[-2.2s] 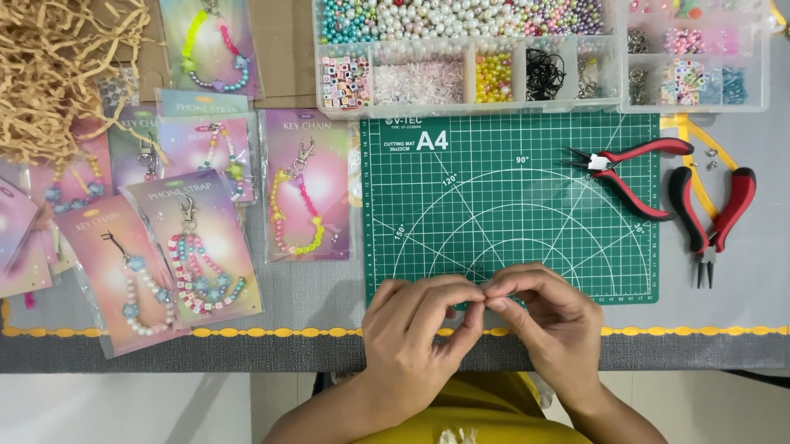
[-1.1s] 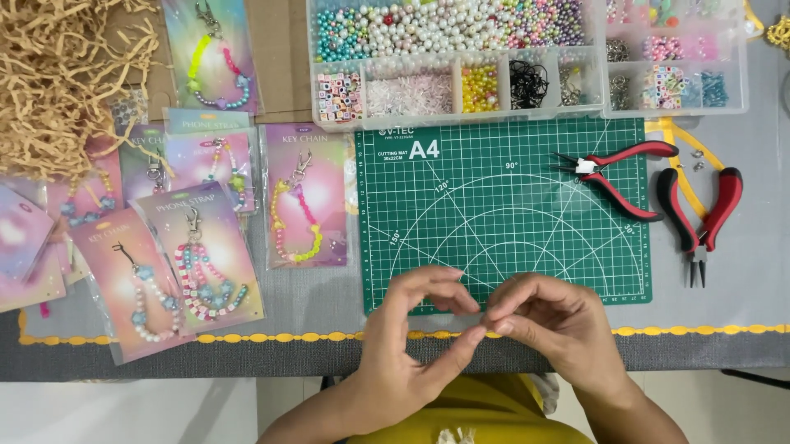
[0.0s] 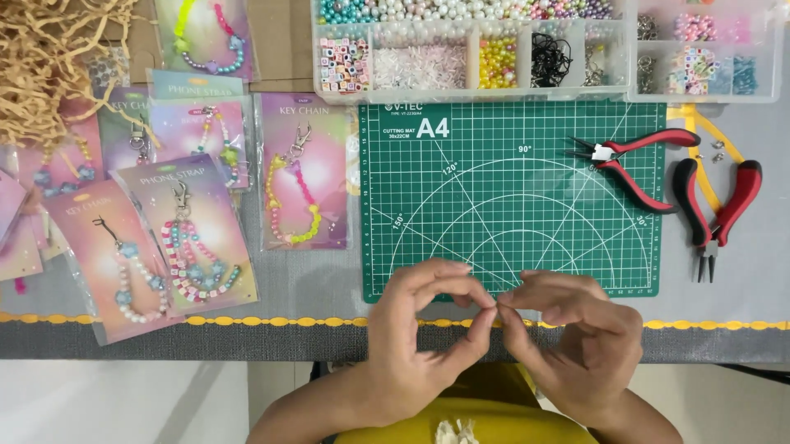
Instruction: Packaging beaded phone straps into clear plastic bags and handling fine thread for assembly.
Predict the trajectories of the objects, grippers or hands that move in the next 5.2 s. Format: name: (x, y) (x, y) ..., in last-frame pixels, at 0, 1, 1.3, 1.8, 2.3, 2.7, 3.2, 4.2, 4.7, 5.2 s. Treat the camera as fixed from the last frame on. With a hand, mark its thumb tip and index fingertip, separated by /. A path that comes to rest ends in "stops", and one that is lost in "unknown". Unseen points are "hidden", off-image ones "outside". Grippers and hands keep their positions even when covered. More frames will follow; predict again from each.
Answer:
thin clear beading thread: (497, 305) (502, 309) (500, 308) (509, 312) (515, 316) (509, 314) (513, 318) (515, 318) (514, 314) (525, 322)
left hand: (491, 315)/(465, 268) (494, 317)/(472, 263) (492, 313)/(469, 260) (507, 315)/(488, 305) (515, 319)/(500, 308) (500, 328)/(478, 280) (513, 323)/(502, 319) (507, 334)/(476, 280) (506, 331)/(468, 275) (527, 336)/(516, 352)
right hand: (501, 316)/(550, 313) (514, 306)/(566, 296) (517, 311)/(575, 311) (508, 321)/(581, 345) (521, 319)/(598, 349) (525, 319)/(593, 344) (511, 326)/(589, 353) (537, 321)/(598, 346) (527, 317)/(593, 374) (518, 324)/(596, 370)

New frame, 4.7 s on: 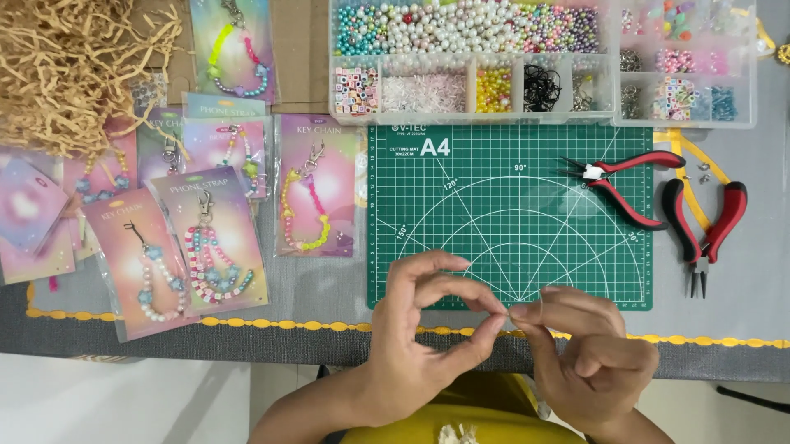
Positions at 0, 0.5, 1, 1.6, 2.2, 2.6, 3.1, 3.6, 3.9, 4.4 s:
thin clear beading thread: (509, 313) (519, 321) (522, 328) (520, 328) (521, 329) (519, 329) (516, 329) (516, 331) (523, 327) (540, 333)
left hand: (500, 326)/(465, 272) (518, 330)/(507, 341) (510, 337)/(484, 288) (514, 340)/(484, 295) (516, 341)/(487, 289) (516, 342)/(486, 290) (514, 334)/(488, 289) (505, 337)/(495, 301) (503, 328)/(516, 324) (534, 329)/(533, 327)
right hand: (524, 321)/(585, 375) (514, 326)/(587, 369) (524, 335)/(598, 381) (520, 328)/(554, 341) (523, 335)/(614, 361) (522, 337)/(550, 355) (520, 335)/(533, 344) (533, 340)/(597, 350) (545, 331)/(600, 330) (549, 327)/(596, 321)

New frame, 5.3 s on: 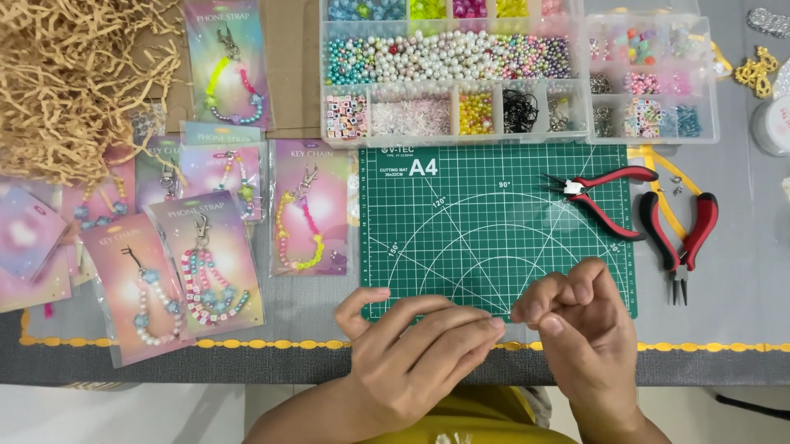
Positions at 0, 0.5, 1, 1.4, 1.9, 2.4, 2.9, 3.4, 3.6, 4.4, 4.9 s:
thin clear beading thread: (515, 323) (503, 323) (504, 330) (503, 333) (498, 334) (505, 331) (512, 336) (499, 320) (503, 320) (489, 315) (502, 317)
left hand: (500, 323)/(489, 331) (497, 322)/(488, 324) (497, 341)/(478, 307) (497, 326)/(483, 313) (492, 329)/(480, 309) (475, 325)/(480, 314) (504, 340)/(489, 302) (486, 324)/(482, 313) (497, 340)/(489, 311) (458, 300)/(472, 301) (482, 312)/(504, 318)
right hand: (544, 314)/(575, 305) (509, 316)/(511, 315) (512, 328)/(516, 327) (507, 332)/(514, 330) (506, 333)/(513, 333) (516, 331)/(517, 329) (519, 333)/(522, 328) (518, 319)/(515, 312) (519, 316)/(515, 311) (503, 311)/(512, 312) (489, 323)/(500, 335)

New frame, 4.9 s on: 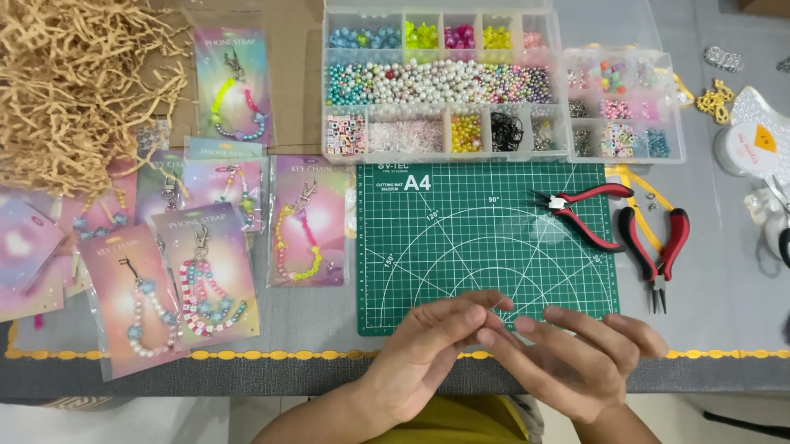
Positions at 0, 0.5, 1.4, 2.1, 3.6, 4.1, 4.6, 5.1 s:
thin clear beading thread: (496, 317) (480, 312) (482, 309) (484, 306) (482, 304) (487, 307) (487, 304) (488, 315)
left hand: (477, 312)/(497, 318) (463, 300)/(470, 294) (477, 301)/(472, 304) (476, 313)/(461, 271) (479, 312)/(455, 271) (485, 316)/(467, 267) (480, 310)/(467, 268) (478, 314)/(462, 272)
right hand: (483, 324)/(494, 335) (494, 330)/(495, 335) (486, 314)/(490, 301) (498, 309)/(537, 297) (492, 313)/(518, 287) (501, 315)/(540, 308) (496, 316)/(532, 306) (500, 322)/(531, 317)

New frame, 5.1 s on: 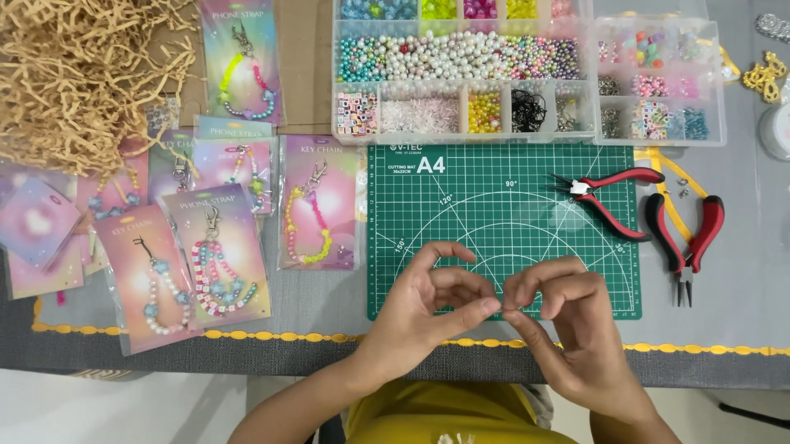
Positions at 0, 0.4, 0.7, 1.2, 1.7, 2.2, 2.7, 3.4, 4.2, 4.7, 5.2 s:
left hand: (491, 307)/(476, 263) (501, 320)/(475, 272) (495, 314)/(461, 281) (485, 296)/(458, 263) (496, 310)/(469, 264) (496, 310)/(465, 267) (493, 322)/(463, 295) (493, 325)/(478, 300) (496, 334)/(472, 296) (492, 333)/(467, 290) (479, 318)/(458, 289)
right hand: (514, 316)/(548, 312) (504, 321)/(546, 301) (508, 311)/(545, 283) (507, 309)/(553, 289) (510, 321)/(551, 300) (507, 317)/(536, 300) (497, 319)/(549, 339) (501, 324)/(547, 309) (501, 329)/(565, 349) (498, 333)/(564, 352) (510, 331)/(550, 335)

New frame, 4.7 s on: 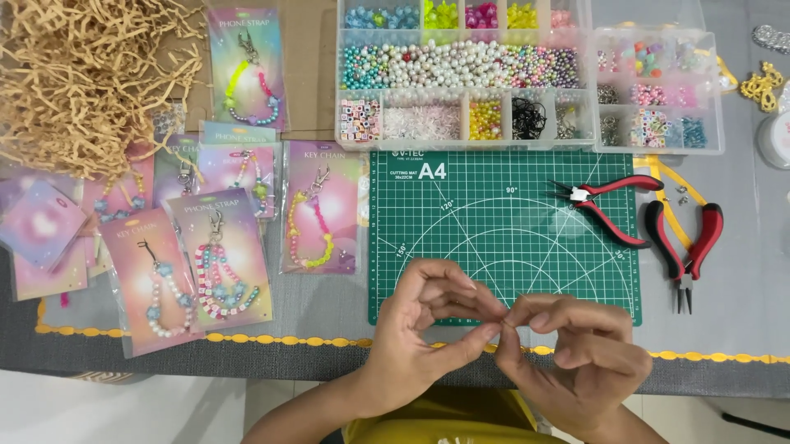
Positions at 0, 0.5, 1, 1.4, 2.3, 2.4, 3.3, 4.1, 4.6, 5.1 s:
thin clear beading thread: (504, 322) (496, 320) (491, 315) (488, 304) (515, 311) (514, 311) (517, 314) (513, 323) (496, 322) (503, 320)
left hand: (495, 336)/(470, 293) (482, 320)/(461, 291) (473, 309)/(453, 291) (473, 306)/(457, 289) (501, 319)/(495, 304) (502, 321)/(493, 303) (503, 333)/(488, 301) (495, 331)/(486, 298) (489, 326)/(483, 298) (493, 328)/(489, 314)
right hand: (501, 336)/(566, 355) (512, 334)/(553, 338) (503, 324)/(509, 298) (502, 313)/(500, 303) (509, 314)/(504, 306) (507, 315)/(503, 309) (516, 316)/(511, 313) (512, 325)/(506, 319) (505, 324)/(501, 317) (514, 324)/(516, 321)

